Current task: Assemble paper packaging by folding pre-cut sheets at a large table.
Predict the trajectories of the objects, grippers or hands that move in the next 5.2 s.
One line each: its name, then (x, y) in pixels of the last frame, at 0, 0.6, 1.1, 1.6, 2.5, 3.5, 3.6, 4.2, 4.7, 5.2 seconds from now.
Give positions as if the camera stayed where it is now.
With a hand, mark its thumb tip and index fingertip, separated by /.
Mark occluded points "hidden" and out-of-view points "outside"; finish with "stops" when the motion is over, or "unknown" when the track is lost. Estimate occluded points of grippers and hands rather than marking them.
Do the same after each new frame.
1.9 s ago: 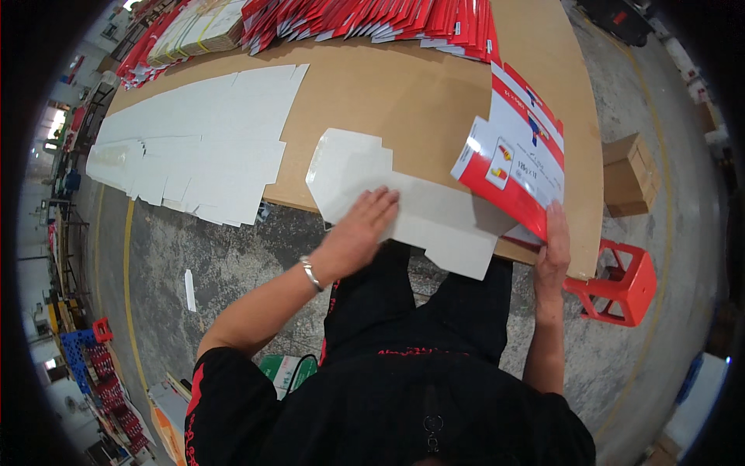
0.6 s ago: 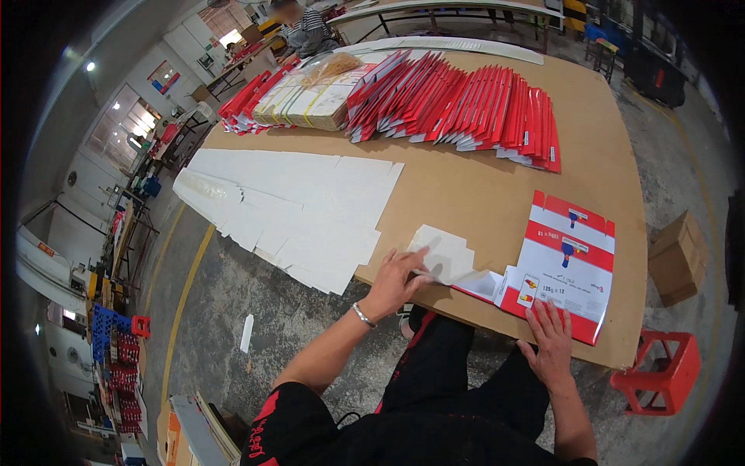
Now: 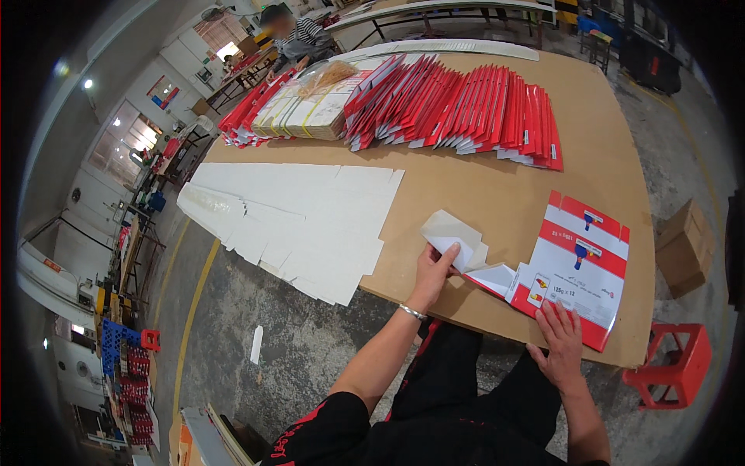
left hand: (456, 245)/(454, 238) (452, 246)/(457, 256) (456, 249)/(459, 255) (457, 250)/(459, 254) (459, 250)/(459, 253) (458, 248)/(460, 253) (459, 248)/(460, 252) (461, 247)/(458, 250) (449, 283)/(449, 282) (457, 267)/(444, 229)

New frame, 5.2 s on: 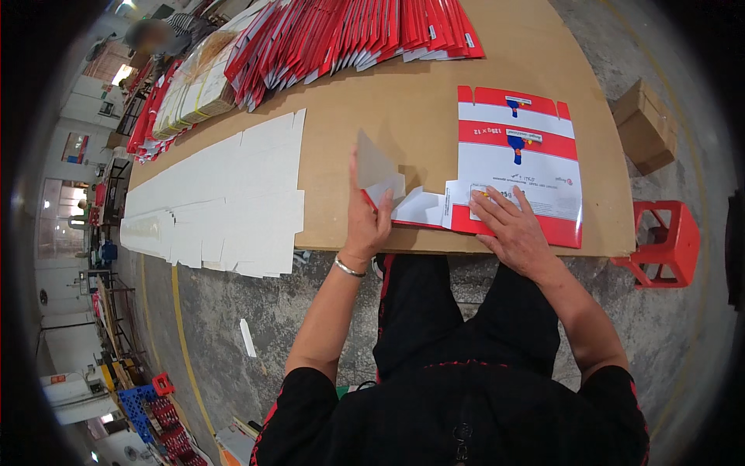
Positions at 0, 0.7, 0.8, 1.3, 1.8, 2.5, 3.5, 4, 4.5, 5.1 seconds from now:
red and white carton sheet: (495, 177) (507, 172) (508, 172) (508, 174) (509, 174) (509, 171) (505, 40) (450, 26) stops
red and white carton sheet: (258, 198) (258, 198) (258, 198) (258, 198) (258, 198) (258, 198) (258, 198) (297, 186) (498, 206) (501, 181)
left hand: (384, 193)/(355, 157) (420, 221)/(442, 196) (435, 230)/(446, 196) (442, 227)/(444, 189) (442, 230)/(440, 190) (462, 183)/(441, 139) (303, 285)/(268, 257) (331, 248)/(332, 224) (416, 261)/(419, 232) (477, 235)/(476, 209)
right hand: (480, 238)/(474, 204) (503, 217)/(474, 192) (500, 218)/(471, 194) (492, 233)/(472, 207) (488, 237)/(470, 212) (499, 234)/(471, 217) (533, 61)/(532, 54) (418, 182)/(393, 148) (576, 264)/(575, 257) (565, 238)/(587, 218)

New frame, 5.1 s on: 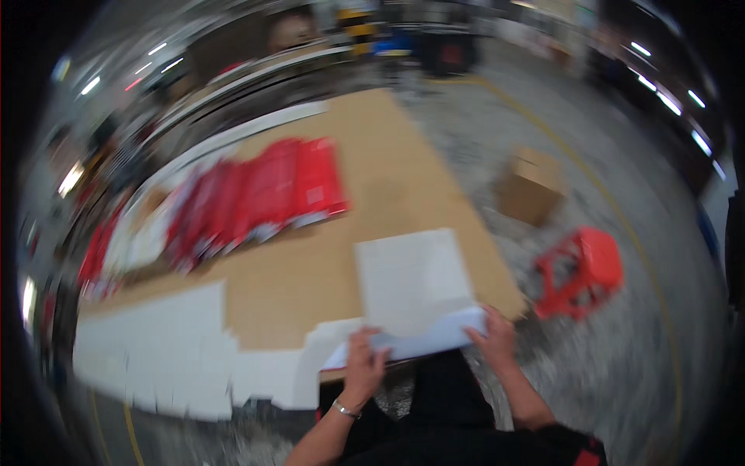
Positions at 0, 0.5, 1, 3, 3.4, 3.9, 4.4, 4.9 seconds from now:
red and white carton sheet: (402, 305) (447, 315) (390, 300) (389, 308) (393, 308) (393, 309) (395, 306) (441, 279)
left hand: (387, 355)/(381, 335) (427, 383)/(436, 340) (399, 403)/(392, 352) (325, 356)/(316, 327) (359, 365)/(354, 333) (360, 366)/(354, 337) (361, 334)/(341, 300) (368, 380)/(343, 339)
right hand: (468, 333)/(484, 308) (434, 361)/(427, 362) (458, 325)/(442, 310) (417, 348)/(384, 340) (412, 356)/(383, 346) (412, 361)/(383, 349) (415, 356)/(384, 348) (490, 338)/(491, 327)

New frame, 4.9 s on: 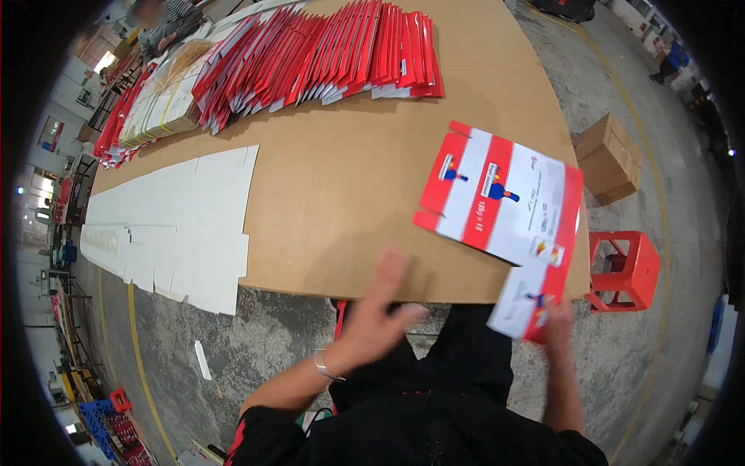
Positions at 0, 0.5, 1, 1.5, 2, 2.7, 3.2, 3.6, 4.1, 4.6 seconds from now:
red and white carton sheet: (518, 216) (473, 74) (455, 73) stops
red and white carton sheet: (200, 227) (200, 227) (308, 201) (453, 254) (476, 266) (513, 280) (466, 234) (480, 228) (465, 223) (474, 233)
left hand: (417, 313)/(403, 256) (248, 307)/(221, 281) (316, 303)/(314, 290) (345, 296)/(368, 282) (440, 306)/(447, 292) (488, 329)/(506, 281) (412, 331)/(425, 280) (362, 280)/(365, 274) (399, 284)/(386, 234) (335, 256)/(277, 227)
right hand: (544, 301)/(547, 288) (483, 86)/(482, 82) (355, 295)/(336, 264) (528, 326)/(526, 318) (547, 306)/(560, 290) (509, 300)/(504, 291) (535, 270)/(527, 243) (542, 264)/(531, 236) (457, 296)/(452, 262) (456, 313)/(455, 275)

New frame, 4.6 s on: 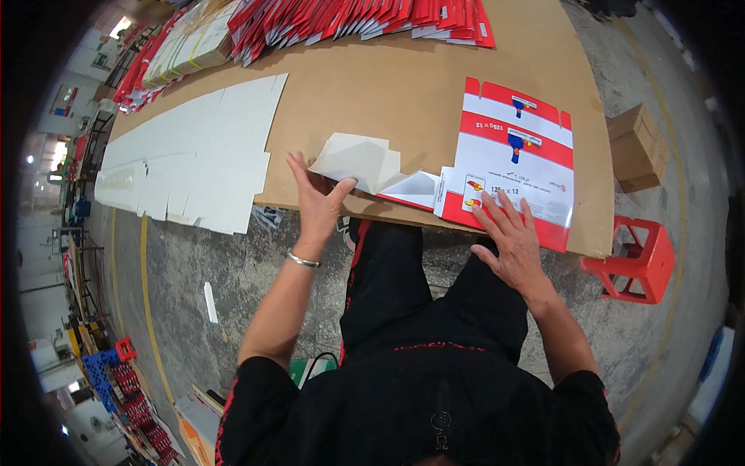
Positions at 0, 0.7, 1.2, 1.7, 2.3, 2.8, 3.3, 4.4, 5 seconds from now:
red and white carton sheet: (495, 172) (502, 164) (500, 168) (500, 169) (503, 175) (560, 119) (482, 14) stops
red and white carton sheet: (219, 154) (219, 154) (219, 154) (219, 154) (219, 154) (219, 154) (214, 148) (488, 192) (512, 183)
left hand: (352, 177)/(293, 147) (427, 218)/(442, 179) (428, 209)/(437, 173) (433, 210)/(432, 166) (466, 171)/(440, 131) (295, 211)/(264, 167) (238, 233)/(230, 217) (436, 240)/(446, 222) (496, 258)/(504, 202)
right hand: (473, 249)/(475, 208) (504, 226)/(475, 202) (499, 238)/(469, 214) (499, 239)/(471, 215) (488, 283)/(488, 261) (615, 170)/(617, 156) (498, 41)/(502, 30) (551, 266)/(563, 248) (524, 265)/(538, 252)

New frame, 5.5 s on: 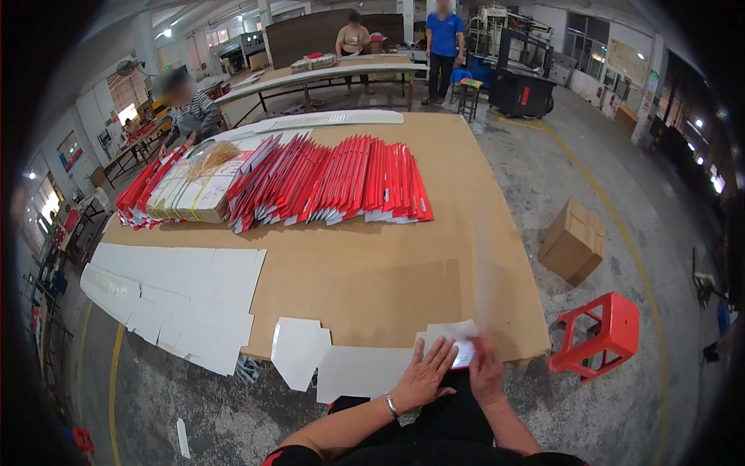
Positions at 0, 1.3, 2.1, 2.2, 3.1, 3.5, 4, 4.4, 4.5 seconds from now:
red and white carton sheet: (448, 344) (427, 308) (433, 311) (432, 314) (437, 315) stops
left hand: (451, 391)/(456, 348) (382, 376)/(367, 328) (334, 330)/(326, 320) (340, 332)/(332, 321) (388, 358)/(393, 330) (391, 355)/(392, 328) (390, 358)/(392, 332) (397, 355)/(392, 328) (398, 356)/(392, 328)
right hand: (477, 356)/(481, 335) (416, 368)/(412, 341) (424, 374)/(421, 345) (423, 375)/(421, 348) (446, 361)/(423, 344) stops

